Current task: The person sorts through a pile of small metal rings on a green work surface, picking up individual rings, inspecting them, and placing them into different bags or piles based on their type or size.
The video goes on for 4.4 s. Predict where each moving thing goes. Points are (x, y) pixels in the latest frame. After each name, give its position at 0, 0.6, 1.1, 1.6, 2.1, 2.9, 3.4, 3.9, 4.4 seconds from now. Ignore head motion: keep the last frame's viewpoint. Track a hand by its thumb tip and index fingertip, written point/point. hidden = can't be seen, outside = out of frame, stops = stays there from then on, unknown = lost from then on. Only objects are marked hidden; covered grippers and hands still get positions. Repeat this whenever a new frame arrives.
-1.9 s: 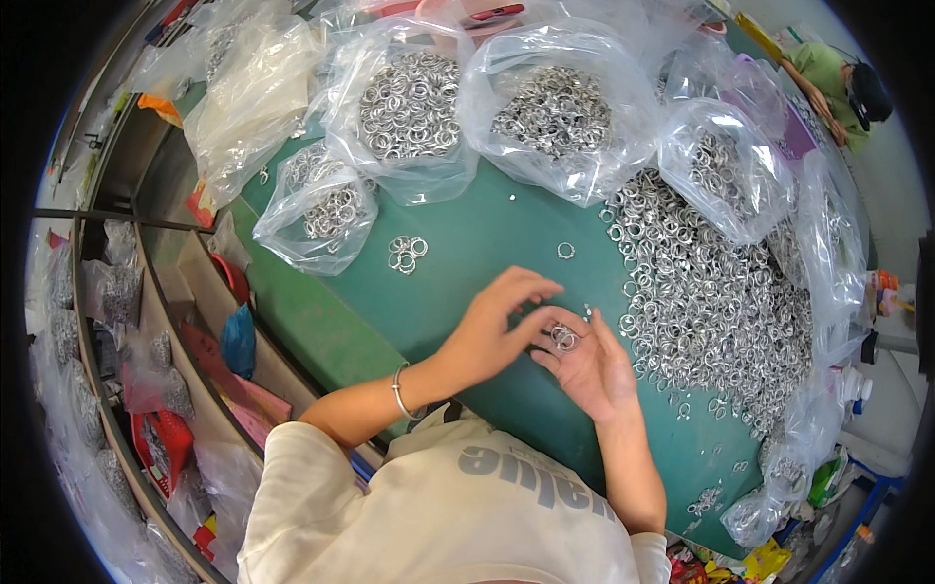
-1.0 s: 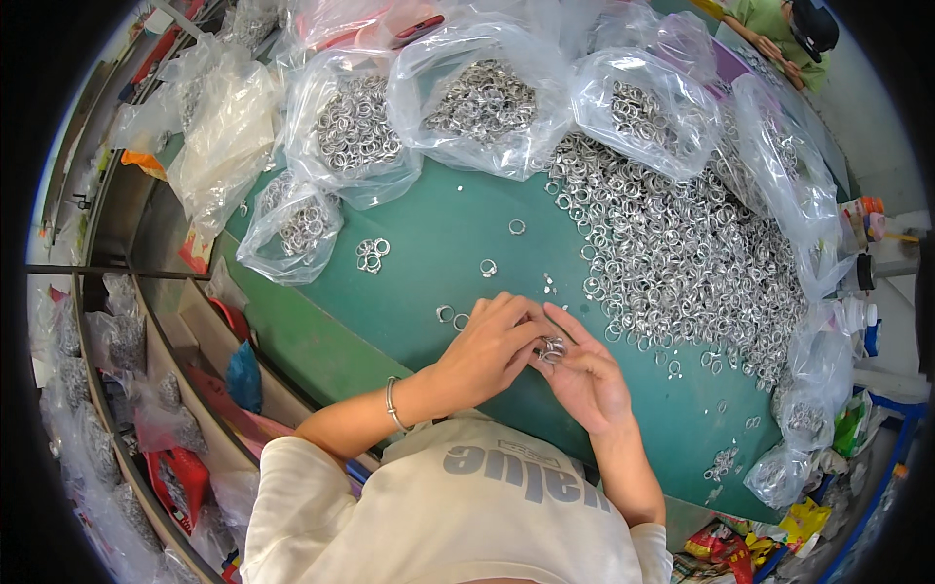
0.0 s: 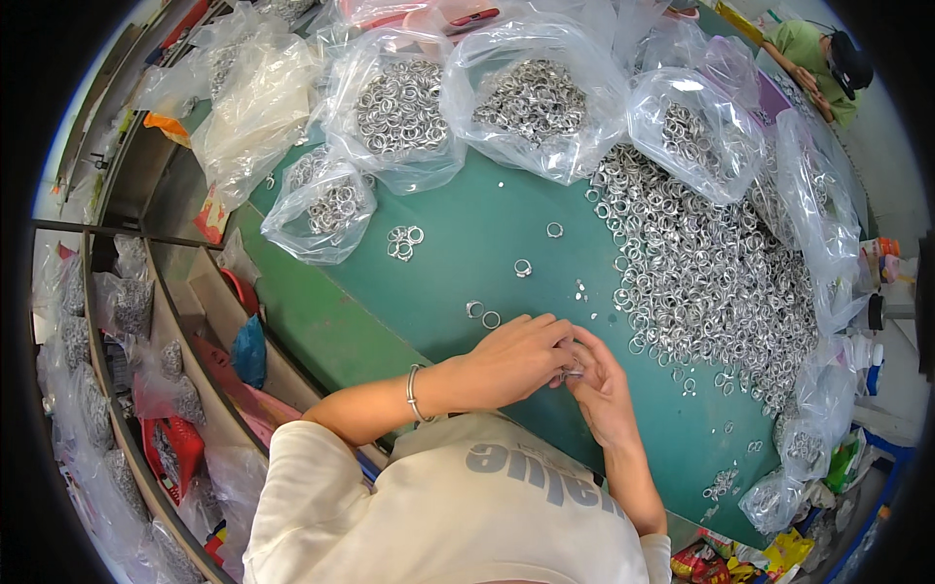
small bunch of silver rings: (570, 374) (577, 354) (579, 369) (588, 358) (585, 356) (623, 370) (645, 377) (729, 390) (788, 398)
silver ring with a setting: (523, 267) (523, 267) (523, 267) (523, 276) (536, 276) (631, 331) (652, 368) hidden hidden
left hand: (554, 371)/(570, 368) (569, 348)/(571, 346) (510, 261)/(512, 253) (518, 281)/(523, 265) (534, 275)/(530, 270) (611, 327)/(625, 320) (644, 364)/(654, 357) (656, 373)/(681, 359) (619, 377)/(637, 365)
right hand: (566, 378)/(568, 326) (573, 356)/(563, 344) (584, 353)/(573, 341) (573, 357)/(567, 344) (572, 355)/(564, 343) (613, 356)/(597, 354) (629, 374)/(632, 356) (737, 381)/(726, 386) (810, 403)/(804, 376)

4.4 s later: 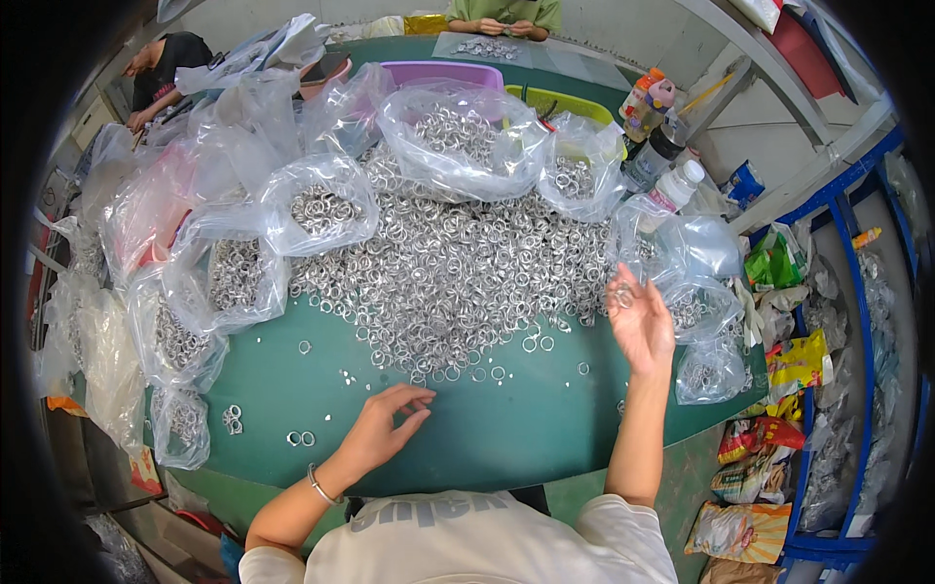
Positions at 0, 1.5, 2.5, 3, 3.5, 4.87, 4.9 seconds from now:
silver ring with a setting: (292, 438) (292, 438) (296, 440) (289, 433) (299, 425) (311, 424) (308, 426)
thin silver ring: (307, 438) (307, 438) (307, 438) (325, 420) (468, 291) hidden hidden
left hand: (424, 415)/(432, 395) (328, 438)/(307, 411) (318, 445)/(304, 424) (309, 439)/(296, 421) (313, 431)/(304, 415) (327, 430)/(318, 414) (328, 430)/(318, 414)
right hand: (648, 280)/(622, 266) (456, 367)/(444, 346) (395, 426)/(381, 394) (351, 427)/(346, 417) (485, 296)/(484, 270) (373, 355)/(362, 329) (355, 365)/(342, 341)

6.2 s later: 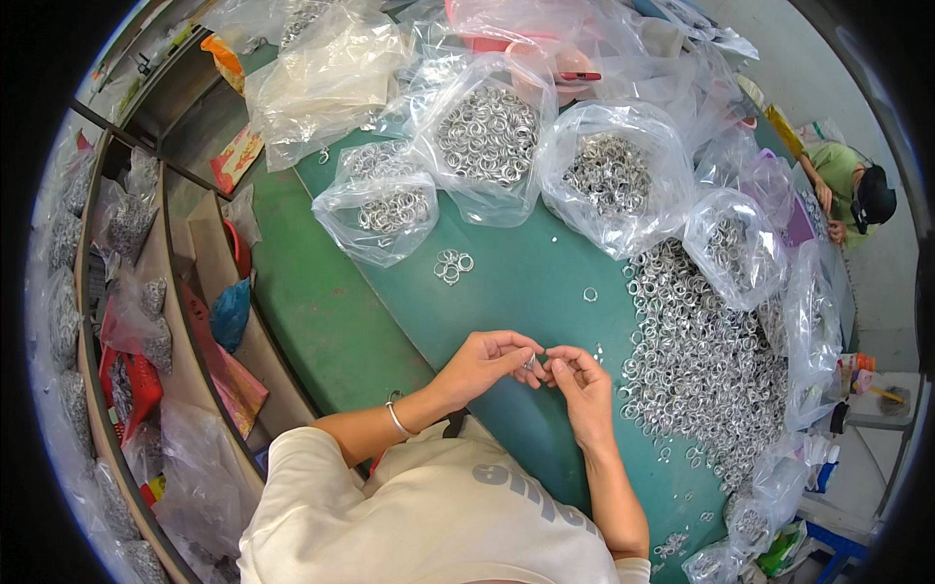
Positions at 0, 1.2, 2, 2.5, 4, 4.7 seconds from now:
small heap of metal ring scraps: (671, 546) (671, 546) (671, 546) (671, 546) (638, 516) (621, 520)
left hand: (529, 349)/(542, 353) (523, 350)/(531, 350) (628, 415)/(682, 385) (615, 393)/(647, 390) (545, 539)/(549, 535) (600, 502)/(600, 534)
right hand: (549, 362)/(542, 361) (838, 411)/(836, 411) (658, 392)/(699, 379) (607, 440)/(634, 418) (621, 512)/(640, 504) (605, 513)/(637, 501)

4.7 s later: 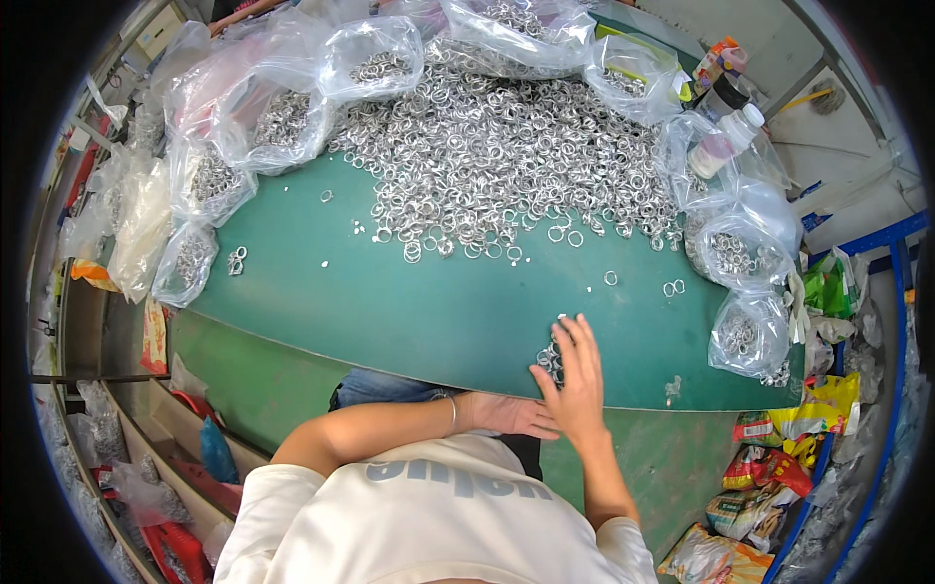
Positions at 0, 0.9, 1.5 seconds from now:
small heap of metal ring scraps: (551, 361) (508, 416) (469, 401)
left hand: (535, 364)/(571, 398) (536, 399)/(542, 418) (496, 389)/(493, 401)
right hand: (537, 369)/(555, 329) (488, 325)/(484, 302) (474, 260)/(477, 251)

